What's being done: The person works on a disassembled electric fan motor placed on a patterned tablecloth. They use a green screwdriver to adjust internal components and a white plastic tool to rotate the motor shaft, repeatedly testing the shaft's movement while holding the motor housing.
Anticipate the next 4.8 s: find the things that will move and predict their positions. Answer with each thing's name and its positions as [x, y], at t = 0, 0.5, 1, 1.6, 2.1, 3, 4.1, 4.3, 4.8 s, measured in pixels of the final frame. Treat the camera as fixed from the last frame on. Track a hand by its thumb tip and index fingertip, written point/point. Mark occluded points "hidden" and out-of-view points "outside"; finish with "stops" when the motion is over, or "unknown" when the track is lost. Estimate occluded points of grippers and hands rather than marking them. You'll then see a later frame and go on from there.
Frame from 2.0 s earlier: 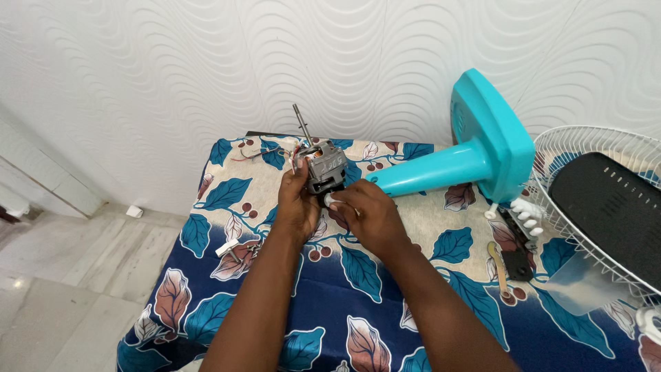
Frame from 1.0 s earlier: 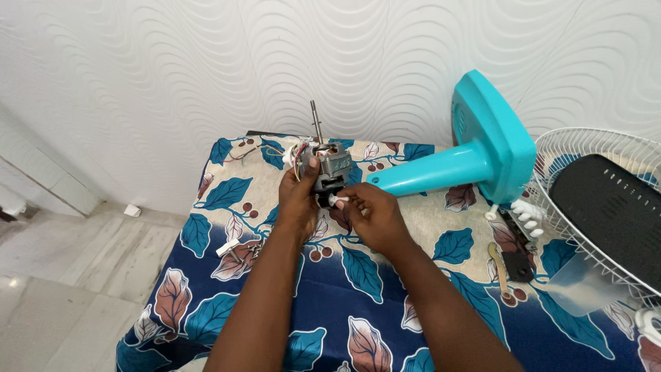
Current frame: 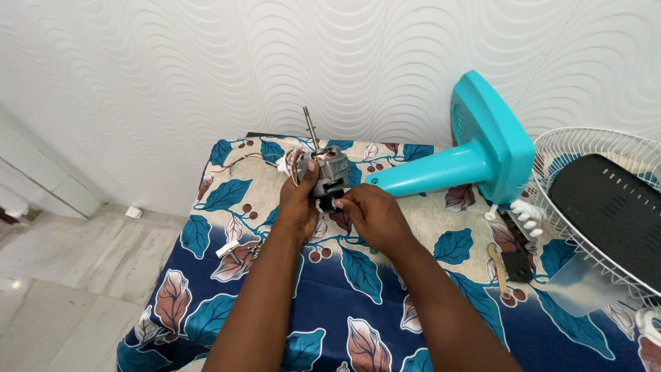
right hand: [337, 203]/[347, 206] [338, 203]/[347, 204] [337, 203]/[345, 202] [331, 203]/[347, 210] [333, 203]/[347, 207] [332, 202]/[347, 214] [374, 209]/[388, 220] [375, 211]/[387, 222] [382, 214]/[386, 222]

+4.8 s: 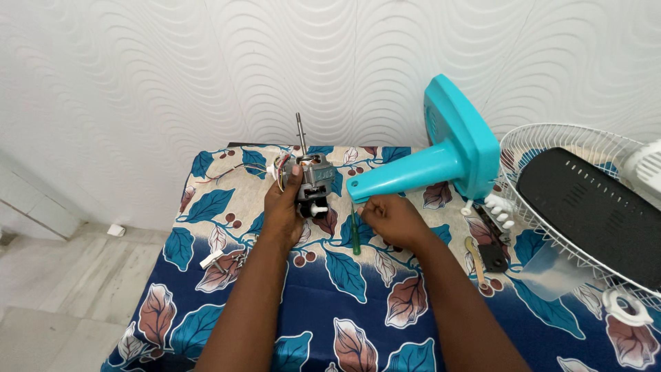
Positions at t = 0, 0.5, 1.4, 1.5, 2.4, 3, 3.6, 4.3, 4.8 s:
white plastic pin knob: [468, 208] [468, 208] hidden hidden hidden hidden hidden [451, 190] [452, 195]
right hand: [363, 213]/[367, 220] [395, 200]/[402, 205] [416, 196]/[433, 194] [416, 198]/[432, 198] [417, 201]/[441, 189] [418, 206]/[450, 178] [418, 201]/[438, 193] [417, 202]/[434, 199] [358, 215]/[368, 210]

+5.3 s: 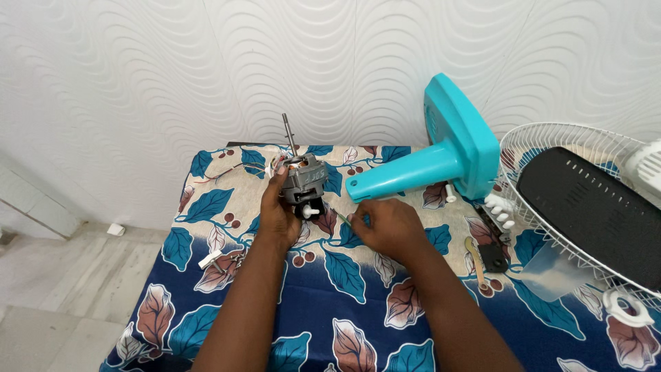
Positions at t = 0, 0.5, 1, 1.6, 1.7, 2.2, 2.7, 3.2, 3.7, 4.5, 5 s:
green screwdriver: [349, 224] [358, 232] [358, 232] [358, 232] [358, 232] [358, 232] [348, 230] [362, 217] [358, 215] [371, 205] [376, 203]
right hand: [352, 221]/[359, 221] [407, 208]/[417, 213] [405, 210]/[413, 209] [389, 232]/[415, 210] [390, 231]/[416, 211] [400, 214]/[424, 211] [351, 244]/[361, 231] [359, 227]/[364, 212] [351, 223]/[355, 212] [360, 207]/[367, 200] [358, 204]/[380, 215]

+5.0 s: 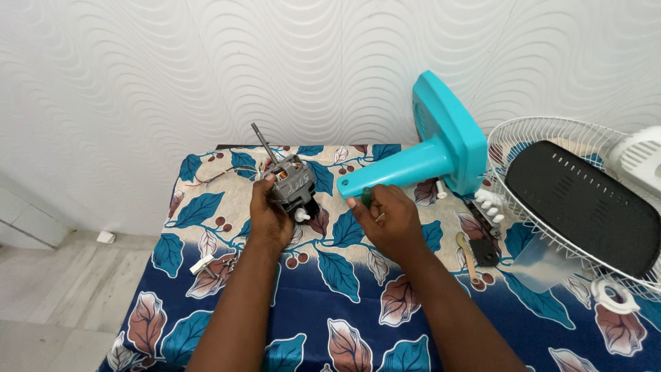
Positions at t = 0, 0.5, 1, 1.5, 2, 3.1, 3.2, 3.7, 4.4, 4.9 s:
green screwdriver: [368, 200] [377, 208] [383, 225] [376, 221] stops
white plastic pin knob: [441, 190] [441, 190] [441, 190] [444, 183] [414, 203] [426, 234] [426, 234] [426, 234] [409, 222] [394, 211]
left hand: [270, 177]/[286, 166] [268, 178]/[286, 166] [271, 177]/[287, 166] [270, 176]/[286, 166] [271, 177]/[288, 164] [271, 177]/[287, 164] [270, 177]/[287, 165] [271, 176]/[286, 165] [255, 176]/[272, 167] [278, 181]/[295, 170]
right hand: [349, 202]/[372, 212] [367, 209]/[377, 197] [383, 206]/[398, 212] [420, 196]/[429, 185] [411, 206]/[412, 196] [451, 205]/[467, 204] [449, 207]/[466, 207] [447, 207]/[460, 204] [385, 221]/[396, 215] [383, 211]/[388, 202]

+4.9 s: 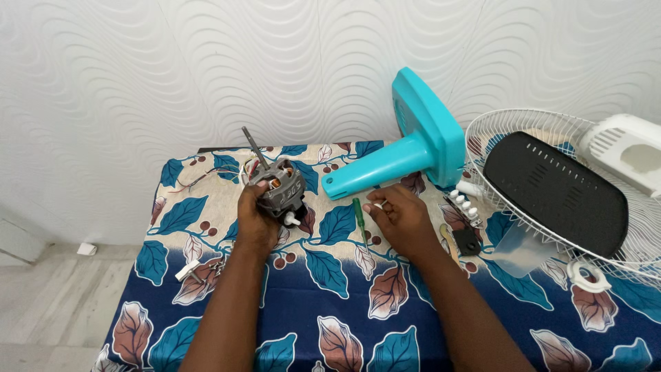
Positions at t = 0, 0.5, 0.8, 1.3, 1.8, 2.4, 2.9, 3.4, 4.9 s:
green screwdriver: [360, 218] [360, 218] [354, 214] [358, 221] [345, 219] stops
white plastic pin knob: [376, 207] [347, 229] [341, 224] stops
right hand: [366, 207]/[371, 198] [352, 226]/[358, 209] [347, 231]/[352, 214] [333, 233]/[342, 198] [332, 235]/[337, 213] [333, 231]/[338, 212] [337, 228]/[342, 213] [351, 227]/[356, 215] [344, 242]/[345, 221]

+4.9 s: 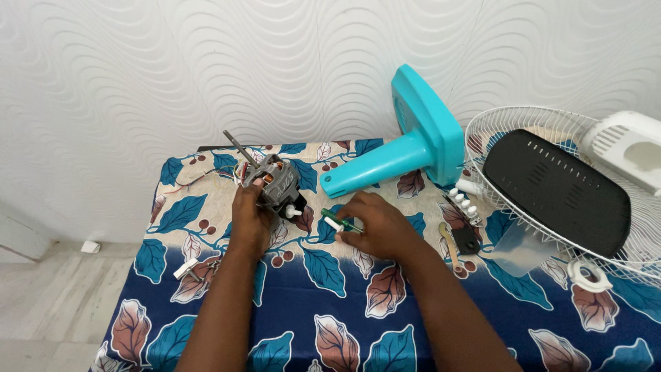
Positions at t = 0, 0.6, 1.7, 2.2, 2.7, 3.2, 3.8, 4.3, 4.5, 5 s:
black plastic gearbox cover: [466, 241] [466, 241] hidden [412, 218] [360, 202] [313, 205] [302, 211] [296, 209] stops
right hand: [340, 241]/[341, 221] [342, 222]/[349, 208] [421, 211]/[435, 216] [407, 227]/[419, 208] [355, 213]/[354, 199] [310, 212]/[308, 204] [310, 205]/[312, 197] [306, 207]/[308, 200] [307, 207]/[312, 202] [298, 221]/[303, 201]

